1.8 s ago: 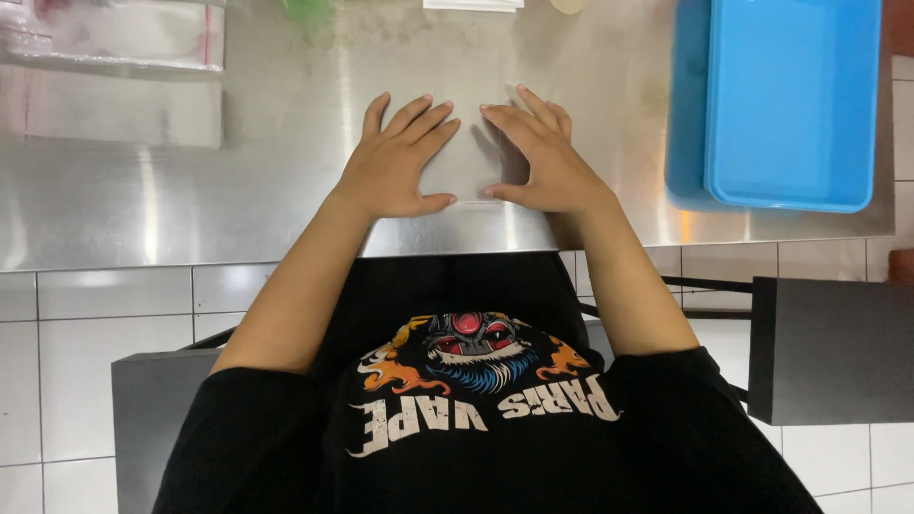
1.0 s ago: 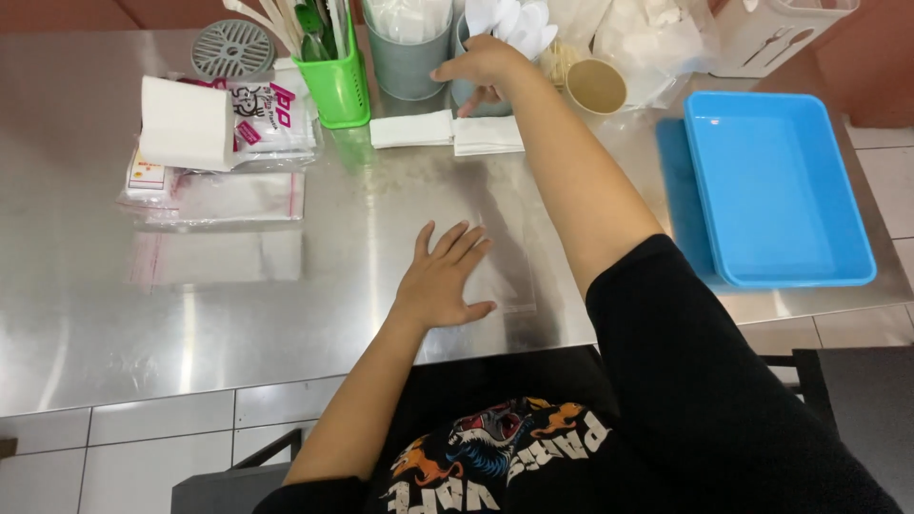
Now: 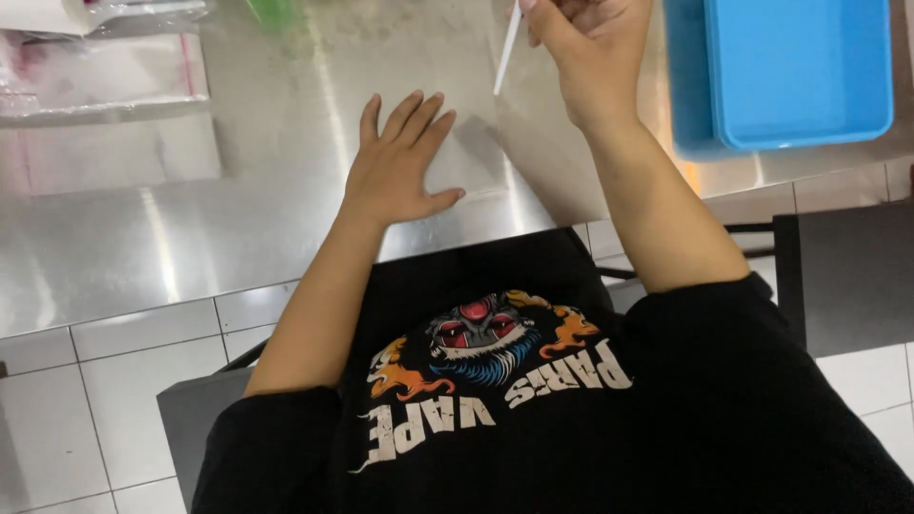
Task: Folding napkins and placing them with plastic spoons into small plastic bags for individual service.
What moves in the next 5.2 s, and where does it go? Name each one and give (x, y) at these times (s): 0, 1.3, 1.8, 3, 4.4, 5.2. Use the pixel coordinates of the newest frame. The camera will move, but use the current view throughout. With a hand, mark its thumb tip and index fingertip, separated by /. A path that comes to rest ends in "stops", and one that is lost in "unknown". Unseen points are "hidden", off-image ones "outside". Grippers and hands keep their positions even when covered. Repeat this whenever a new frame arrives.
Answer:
clear plastic bag: (478, 140) (478, 140) (490, 133) (555, 49) (547, 46) (534, 25)
white plastic spoon: (514, 26) (491, 206) (518, 174) (548, 35) (542, 43) (534, 24)
left hand: (460, 193)/(450, 112) (471, 200)/(453, 117) (469, 152)/(513, 98) (497, 47)/(526, 43) (506, 93)/(535, 58) (498, 98)/(529, 87)
right hand: (526, 16)/(529, 19) (490, 212)/(483, 199) (536, 190)/(527, 176) outside outside outside

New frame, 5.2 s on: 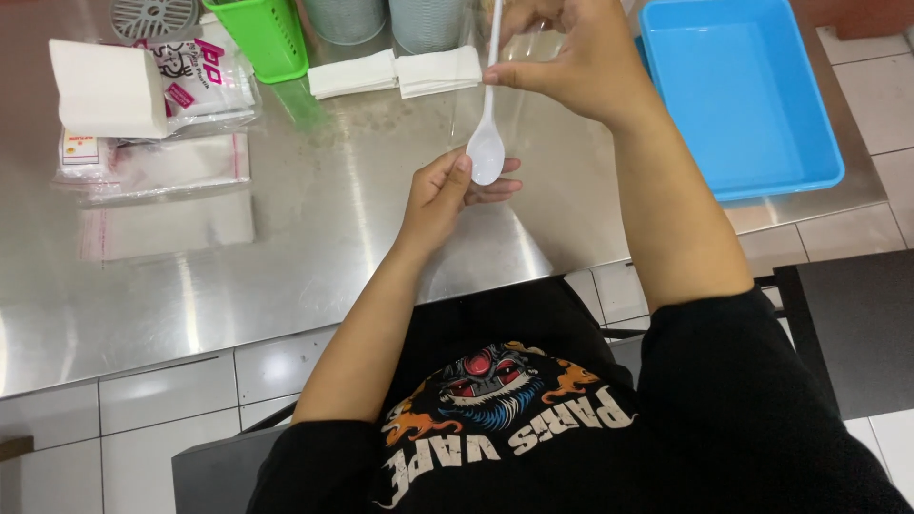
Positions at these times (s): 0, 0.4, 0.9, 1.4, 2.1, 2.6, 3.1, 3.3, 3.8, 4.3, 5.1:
clear plastic bag: (487, 103) (485, 104) (485, 115) (486, 181) (457, 204) stops
white plastic spoon: (488, 103) (486, 110) (483, 136) (482, 198) (454, 222) stops
folded white napkin: (438, 70) (438, 70) (438, 70) (438, 70) (438, 70) (438, 70) (438, 70) (438, 70) (438, 70) (438, 66) (472, 135)
left hand: (468, 157)/(496, 150) (464, 154)/(496, 141) (464, 157)/(496, 141) (463, 164)/(468, 149) (437, 183)/(434, 192) (442, 187)/(430, 189) (422, 109)/(428, 90) (421, 90)/(435, 55) (394, 82)/(426, 77) (388, 71)/(424, 49) (453, 136)/(452, 130)
right hand: (478, 73)/(502, 45) (475, 71)/(496, 57) (479, 76)/(492, 46) (466, 144)/(473, 130) (466, 165)/(463, 124) (465, 162)/(463, 120) (487, 121)/(490, 115) (483, 122)/(486, 117) (483, 123)/(487, 121) (482, 126)/(485, 127) (538, 92)/(482, 110)

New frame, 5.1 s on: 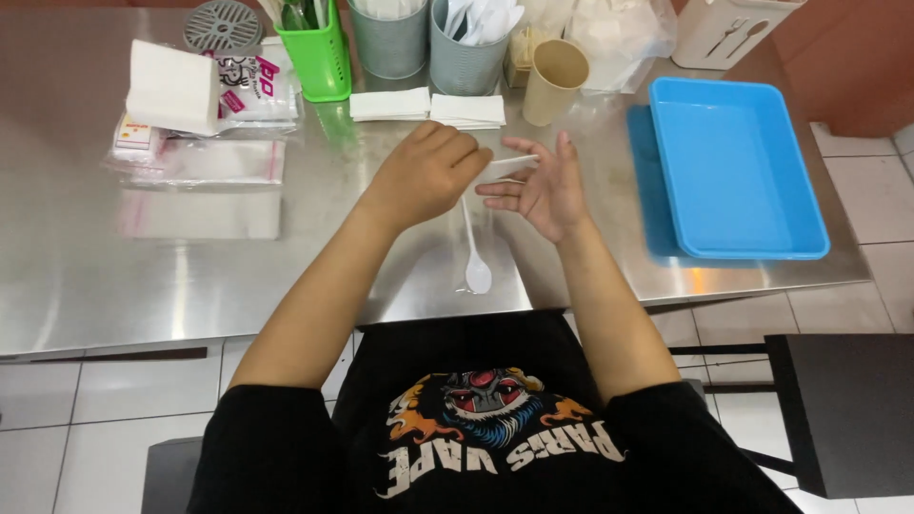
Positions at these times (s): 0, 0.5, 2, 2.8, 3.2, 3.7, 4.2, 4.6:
clear plastic bag: (471, 236) (471, 236) (470, 218) (488, 214) (510, 217) (526, 214) (513, 194) (502, 187)
white plastic spoon: (473, 248) (473, 248) (473, 238) (481, 233) (492, 236) (503, 240) (493, 206) (484, 199)
folded white napkin: (497, 168) (480, 153) (566, 205) (544, 167) (533, 202) (548, 202) (547, 182) (540, 179)
left hand: (483, 165)/(483, 159) (426, 141)/(424, 102) (485, 282)/(469, 247) (476, 262)/(463, 229) (475, 263)/(472, 232) (482, 268)/(481, 232) (446, 228)/(458, 222) (424, 217)/(441, 224)
right hand: (561, 138)/(509, 148) (496, 147)/(521, 90) (582, 207)/(586, 199) (594, 147)/(573, 150) (569, 166)/(554, 172) (554, 190)/(552, 180) (561, 174)/(562, 166) (571, 168)/(564, 166)

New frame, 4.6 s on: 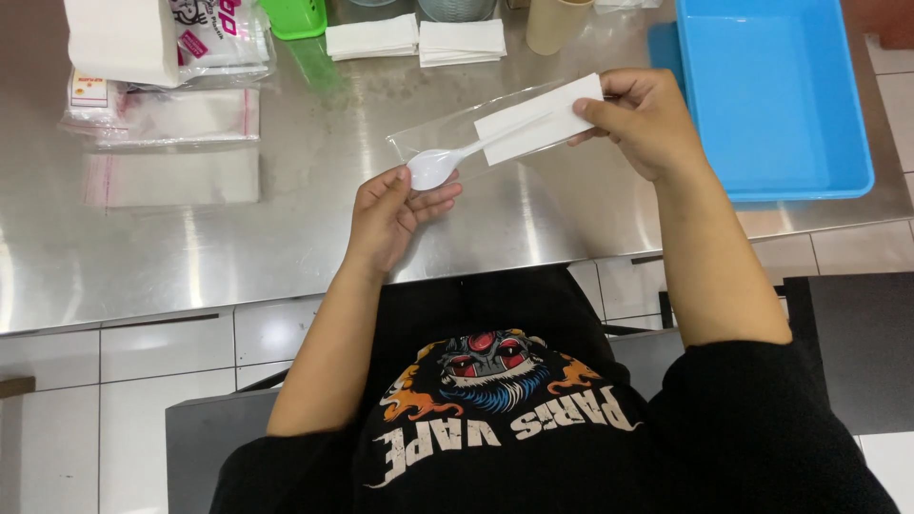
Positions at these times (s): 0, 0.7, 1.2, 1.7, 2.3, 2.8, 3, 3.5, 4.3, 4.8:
clear plastic bag: (496, 131) (485, 139) (485, 136) (484, 142) (508, 97) (472, 158) (467, 160) (470, 178) stops
white plastic spoon: (476, 147) (478, 151) (479, 151) (476, 157) (482, 132) (478, 177) (471, 183) stops
folded white napkin: (538, 120) (502, 134) (486, 131) (477, 142) (483, 114) (469, 168) (464, 169) (464, 180) stops
brown paper cup of toothpicks: (556, 23) (556, 23) (556, 23) (556, 23) (556, 23) (556, 23) (556, 23) (556, 23) outside (555, 5)
left hand: (409, 170)/(427, 178) (403, 161)/(425, 167) (406, 159)/(420, 185) (402, 160)/(426, 160) (432, 171)/(454, 160) (456, 177)/(446, 151) (454, 176)/(441, 147) (432, 153)/(426, 146) (428, 142)/(434, 147) (513, 77)/(516, 68)
right hand: (574, 106)/(566, 104) (553, 125)/(544, 122) (540, 126)/(548, 107) (548, 134)/(535, 121) (463, 152)/(468, 126) (473, 192)/(474, 178) (476, 190)/(480, 165) (492, 167)/(500, 129) (527, 20)/outside (537, 13)/outside

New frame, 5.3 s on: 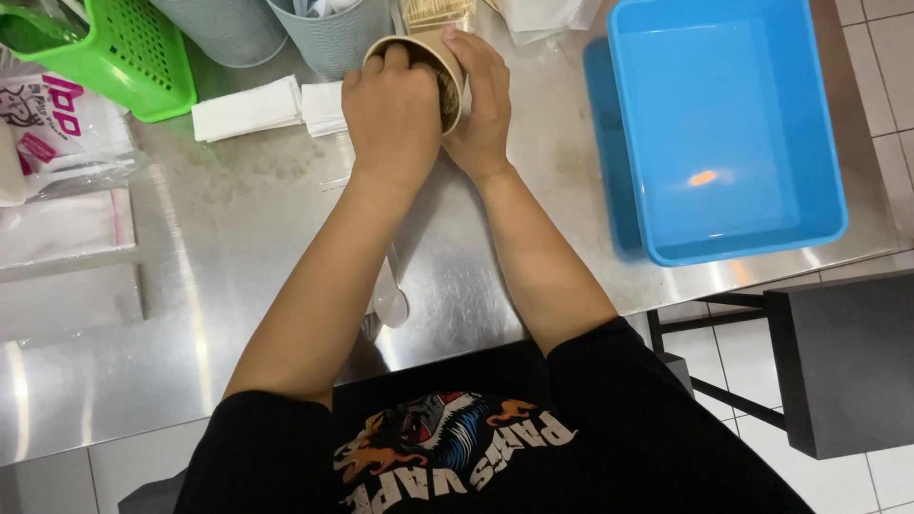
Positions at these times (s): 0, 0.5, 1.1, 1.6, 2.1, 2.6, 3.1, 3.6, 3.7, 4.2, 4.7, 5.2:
brown paper cup of toothpicks: (424, 86) (435, 78) (430, 75) (432, 73) (433, 72) (434, 74) (435, 72) (441, 66) (439, 56) (423, 51) (303, 219) (303, 219)
wooden toothpick: hidden hidden hidden hidden hidden hidden hidden hidden hidden (338, 115) (252, 197) (295, 277)
left hand: (410, 97)/(419, 92) (417, 88)/(406, 87) (399, 82)/(398, 75) (396, 72)/(397, 70) (396, 67)/(394, 59) (380, 80)/(390, 89) (411, 94)/(424, 92) (396, 75)/(401, 69) (404, 84)/(395, 69) (311, 153)/(318, 158) (226, 226)/(224, 234) (299, 275)/(290, 272)
right hand: (426, 87)/(448, 42) (425, 83)/(459, 35) (420, 83)/(457, 35) (417, 86)/(460, 34) (417, 85)/(462, 34) (419, 86)/(460, 34) (423, 84)/(457, 35) (419, 87)/(460, 32) (417, 88)/(469, 28) (424, 86)/(475, 34) (410, 132)/(484, 64) (303, 275)/(295, 287)

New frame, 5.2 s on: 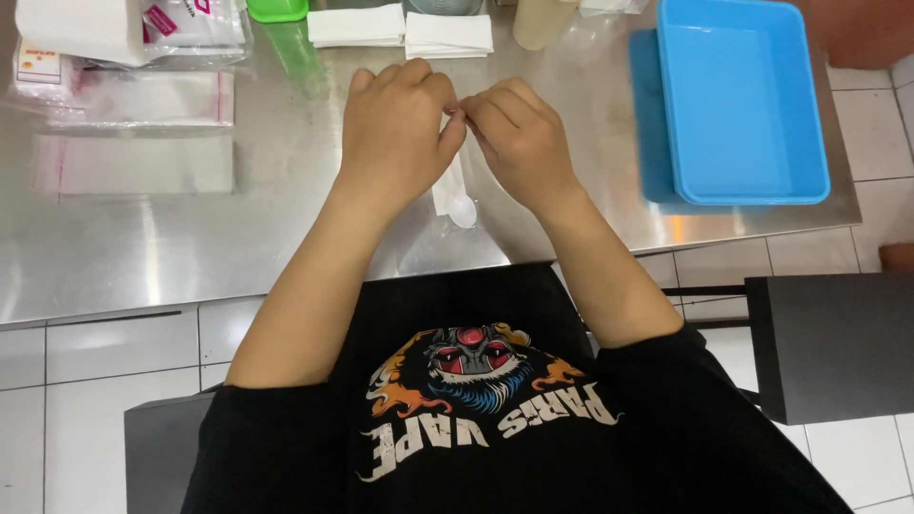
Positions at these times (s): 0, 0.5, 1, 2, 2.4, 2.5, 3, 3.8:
clear plastic bag: (450, 186) (450, 186) (449, 137) (452, 121) (448, 103) (447, 101) (445, 98) (447, 91)
white plastic spoon: (456, 186) (456, 186) (455, 162) (451, 147) (450, 130) stops
folded white napkin: (447, 186) (447, 186) (447, 152) (447, 140) (446, 120) (445, 119) (442, 116) (445, 106)
wooden toothpick: (460, 109) (516, 150) (529, 139) (464, 89) (452, 85) (446, 87) (440, 81) hidden
left hand: (460, 111)/(447, 112) (465, 218)/(412, 165) (468, 199)/(441, 170) (448, 178)/(436, 163) (450, 164)/(437, 149) (450, 161)/(436, 149) (453, 161)/(438, 140) (445, 152)/(436, 163)
right hand: (474, 102)/(468, 109) (518, 153)/(511, 152) (537, 129)/(531, 131) (459, 87)/(470, 76) (454, 57)/(450, 40) (450, 50)/(445, 41) (442, 41)/(436, 30) (446, 36)/(430, 20)

